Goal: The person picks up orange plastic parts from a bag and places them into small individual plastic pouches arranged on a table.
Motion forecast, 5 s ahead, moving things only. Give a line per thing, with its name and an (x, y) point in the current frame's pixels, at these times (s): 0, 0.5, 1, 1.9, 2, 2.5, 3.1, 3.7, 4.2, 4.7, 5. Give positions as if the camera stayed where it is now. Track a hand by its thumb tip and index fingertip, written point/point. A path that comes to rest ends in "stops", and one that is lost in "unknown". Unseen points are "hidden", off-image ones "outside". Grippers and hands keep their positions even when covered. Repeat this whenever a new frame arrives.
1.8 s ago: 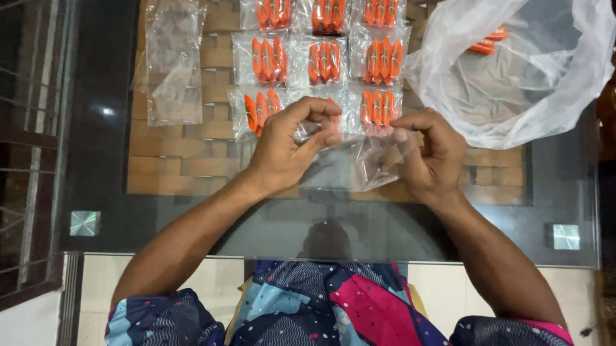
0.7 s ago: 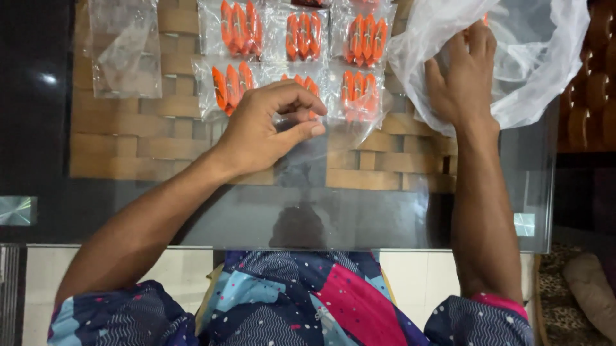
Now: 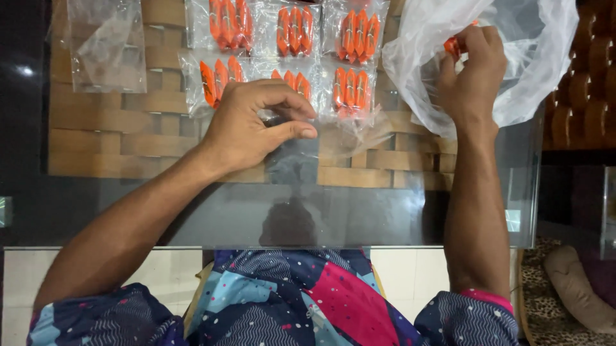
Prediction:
small clear plastic pouch: (348, 133) (324, 134) (319, 133) (330, 131) (332, 129) (352, 126) (354, 116) (344, 119) (342, 117) (334, 109) (328, 96)
white plastic bag: (481, 62) (453, 71) (451, 67) (469, 54) stops
orange clothespin: (452, 46) (432, 76) (417, 102) (416, 109) (412, 112) (411, 119) (416, 112) (402, 101) (398, 98) (391, 92) (377, 97)
left hand: (318, 131)/(311, 117) (315, 119)/(308, 116) (314, 114)/(305, 115) (317, 120)/(312, 116) (317, 122)/(313, 116) (314, 128)/(313, 123) (315, 120)/(310, 114) (312, 115)/(306, 115) (315, 114)/(307, 111) (302, 97)/(295, 92) (287, 80)/(280, 79)
right hand: (453, 54)/(454, 52) (430, 79)/(419, 80) (379, 137)/(393, 109) (385, 110)/(391, 82) (378, 114)/(385, 95) (395, 122)/(382, 121) (429, 104)/(405, 100) (399, 98)/(393, 84) (397, 103)/(399, 85) (403, 97)/(406, 77) (388, 101)/(400, 88)

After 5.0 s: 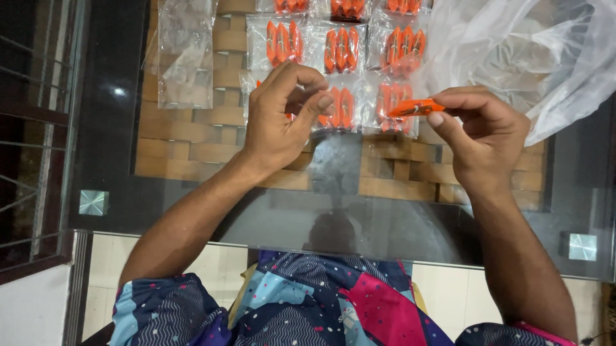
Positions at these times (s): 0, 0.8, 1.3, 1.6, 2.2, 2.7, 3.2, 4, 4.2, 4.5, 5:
small clear plastic pouch: (368, 108) (369, 107) (378, 106) (378, 107) (382, 107) (385, 107) (388, 120) (392, 131) (392, 126) (392, 114) (389, 109)
orange clothespin: (416, 108) (395, 117) (402, 113) (397, 116) (395, 119) (369, 123) (345, 124) (345, 133) (346, 133) (354, 124) (354, 118)
left hand: (330, 94)/(323, 93) (331, 107)/(323, 90) (350, 121)/(349, 101) (350, 118)/(349, 109) (350, 123)/(353, 102) (357, 135)/(354, 90) (361, 140)/(356, 103) (360, 137)/(364, 116) (359, 130)/(366, 116) (352, 119)/(356, 103) (343, 105)/(351, 95)
right hand: (429, 112)/(442, 99) (402, 125)/(412, 106) (414, 118)/(423, 102) (403, 128)/(419, 108) (400, 128)/(415, 109) (386, 144)/(393, 118) (379, 142)/(365, 122) (372, 159)/(369, 133) (375, 152)/(369, 133) (385, 140)/(381, 126) (404, 126)/(391, 122)

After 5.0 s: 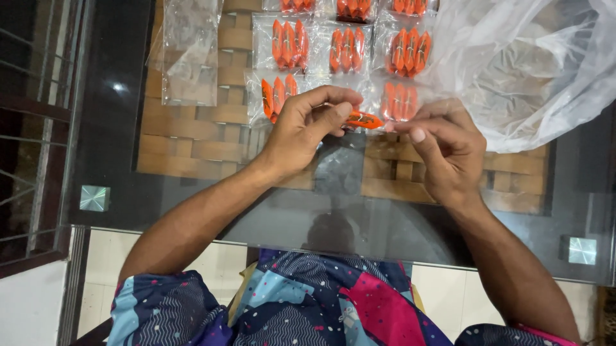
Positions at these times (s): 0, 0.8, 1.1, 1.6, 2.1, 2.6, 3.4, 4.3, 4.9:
small clear plastic pouch: (397, 111) (405, 122) (403, 130) (390, 104) (387, 103) (384, 97) (380, 91) (387, 90) (386, 86)
white plastic bag: (522, 69) (522, 69) (522, 69) (522, 69) (522, 69) (523, 67) (534, 70) (544, 71) (544, 71)
orange clothespin: (361, 119) (366, 126) (361, 128) (348, 116) (345, 116) (340, 108) (335, 104) stops
orange clothespin: hidden hidden hidden hidden hidden (495, 73) (490, 79) (525, 73) (469, 92)
left hand: (350, 106)/(359, 96) (365, 129)/(360, 98) (364, 128)/(366, 109) (354, 114)/(355, 99) (351, 113)/(352, 101) (345, 106)/(346, 93) (340, 102)/(340, 87) stops
right hand: (411, 128)/(398, 124) (388, 143)/(392, 122) (387, 145)/(384, 128) (529, 82)/(508, 88) (486, 71)/(473, 61) (497, 82)/(496, 74) (451, 90)/(486, 88) (516, 81)/(555, 46) (463, 101)/(485, 89)

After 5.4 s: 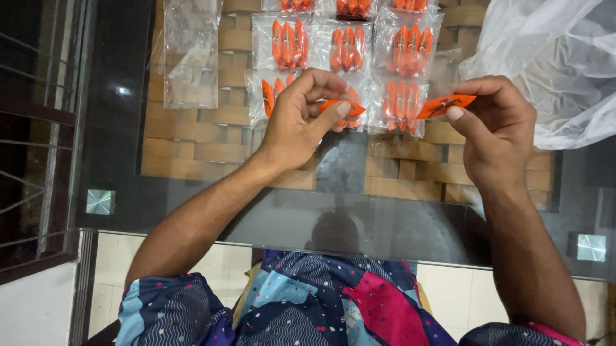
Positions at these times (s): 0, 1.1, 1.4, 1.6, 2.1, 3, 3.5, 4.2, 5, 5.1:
small clear plastic pouch: (390, 91) (392, 96) (392, 97) (392, 96) (398, 106) (401, 110) (407, 110) (408, 121) (411, 125) (410, 116)
orange clothespin: (343, 108) (339, 107) (339, 107) (339, 106) (347, 114) (355, 128) (363, 129) (366, 136) stops
orange clothespin: (446, 106) (419, 109) (415, 112) (414, 112) (378, 107) (356, 115) (363, 113) (368, 120) (374, 125) (371, 118)
left hand: (347, 104)/(344, 91) (344, 103)/(341, 90) (344, 104)/(341, 91) (343, 101)/(340, 89) (354, 117)/(352, 90) (354, 117)/(359, 108) (359, 120)/(358, 104) (362, 121)/(364, 114) (362, 125)/(364, 119) (358, 120)/(360, 113)
right hand: (451, 108)/(459, 90) (441, 110)/(443, 109) (440, 106)/(444, 108) (441, 112)/(439, 108) (422, 152)/(410, 109) (429, 117)/(425, 113) (447, 108)/(461, 103) (459, 102)/(472, 107) (472, 113)/(474, 108) (469, 113)/(475, 97)

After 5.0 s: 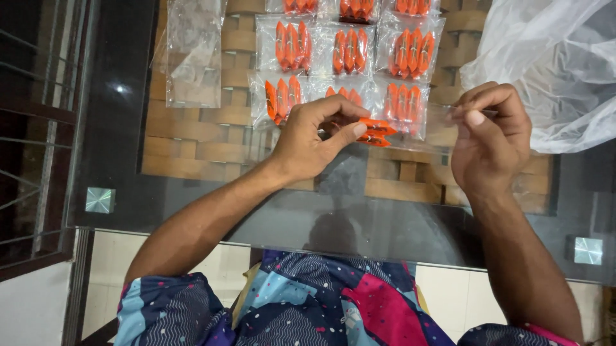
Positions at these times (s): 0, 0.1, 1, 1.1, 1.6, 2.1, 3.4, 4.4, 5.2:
small clear plastic pouch: (412, 127) (411, 118) (417, 112) (417, 112) (398, 119) (392, 119) (372, 125) (372, 135) (371, 123)
orange clothespin: (372, 139) (371, 136) (390, 139) (390, 140) (401, 138) (392, 140) (377, 141) stops
orange clothespin: (375, 127) (372, 120) (387, 131) (388, 131) (386, 134) (378, 139) (363, 136) (364, 148) (362, 146)
left hand: (363, 127)/(365, 121) (359, 122)/(362, 115) (375, 143)/(376, 124) (373, 141)/(373, 126) (372, 141)/(371, 129) (370, 140)/(368, 129) (351, 132)/(354, 134) (348, 133)/(345, 139) (345, 130)/(334, 132)
right hand: (472, 116)/(474, 112) (469, 116)/(475, 101) (398, 139)/(405, 117) (396, 142)/(405, 119) (390, 146)/(400, 122) (403, 137)/(407, 122) (385, 151)/(395, 129) (397, 138)/(404, 136) (379, 153)/(392, 120)

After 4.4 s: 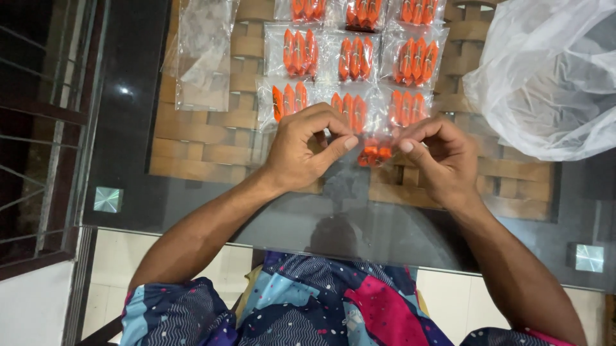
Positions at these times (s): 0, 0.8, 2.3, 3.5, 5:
small clear plastic pouch: (377, 139) (376, 128) (376, 132) (371, 148) (428, 92)
orange clothespin: (384, 152) (383, 149) (390, 142) (387, 153) (445, 99)
orange clothespin: (370, 152) (367, 150) (371, 143) (371, 155) (427, 98)
left hand: (355, 137)/(351, 143) (352, 134)/(340, 135) (367, 153)/(362, 119) (369, 151)/(366, 139) (365, 158)/(366, 117)
right hand: (401, 143)/(408, 141) (384, 158)/(397, 125) (384, 157)/(402, 116) (373, 166)/(377, 138) (442, 110)/(458, 97)

